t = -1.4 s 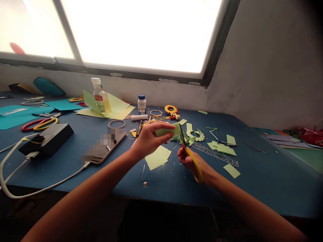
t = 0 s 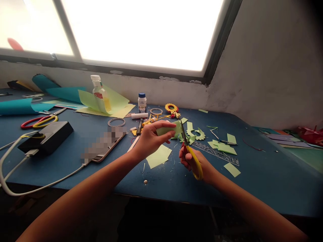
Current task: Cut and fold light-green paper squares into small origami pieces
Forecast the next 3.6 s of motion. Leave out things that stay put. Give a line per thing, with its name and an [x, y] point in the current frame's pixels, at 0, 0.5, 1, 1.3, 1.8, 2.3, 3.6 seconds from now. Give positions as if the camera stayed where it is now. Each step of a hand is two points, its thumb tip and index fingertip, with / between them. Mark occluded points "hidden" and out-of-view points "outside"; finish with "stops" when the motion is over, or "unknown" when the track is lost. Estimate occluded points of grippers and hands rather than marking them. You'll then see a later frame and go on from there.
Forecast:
yellow-handled scissors: [189, 149] [188, 148] [193, 144] [195, 145] [198, 142] [204, 144] [188, 153]
small light-green paper rectangle: [170, 129] [169, 130] [170, 129] [174, 132] [176, 130] [182, 140] [173, 125]
left hand: [177, 134]/[178, 127] [176, 134]/[176, 127] [172, 131]/[173, 124] [174, 136]/[176, 134] [174, 135]/[178, 134] [177, 139]/[184, 137] [180, 139]/[179, 123]
right hand: [186, 153]/[180, 159] [181, 151]/[183, 162] [197, 142]/[187, 157] [203, 147]/[185, 155] [198, 140]/[184, 151] [187, 149]/[187, 151] [184, 153]/[179, 160]

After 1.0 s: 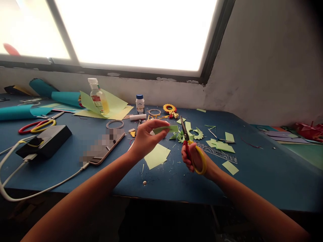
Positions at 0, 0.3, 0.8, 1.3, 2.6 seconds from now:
yellow-handled scissors: [190, 143] [192, 145] [195, 141] [200, 143] [186, 152]
small light-green paper rectangle: [167, 129] [171, 133] [173, 131] [179, 140] [170, 126]
left hand: [169, 131]/[170, 125] [171, 136]/[173, 134] [171, 135]/[175, 135] [174, 139]/[181, 137] [176, 140]/[175, 124]
right hand: [194, 141]/[185, 157] [200, 146]/[183, 155] [195, 140]/[182, 151] [184, 148]/[185, 151] [182, 153]/[178, 160]

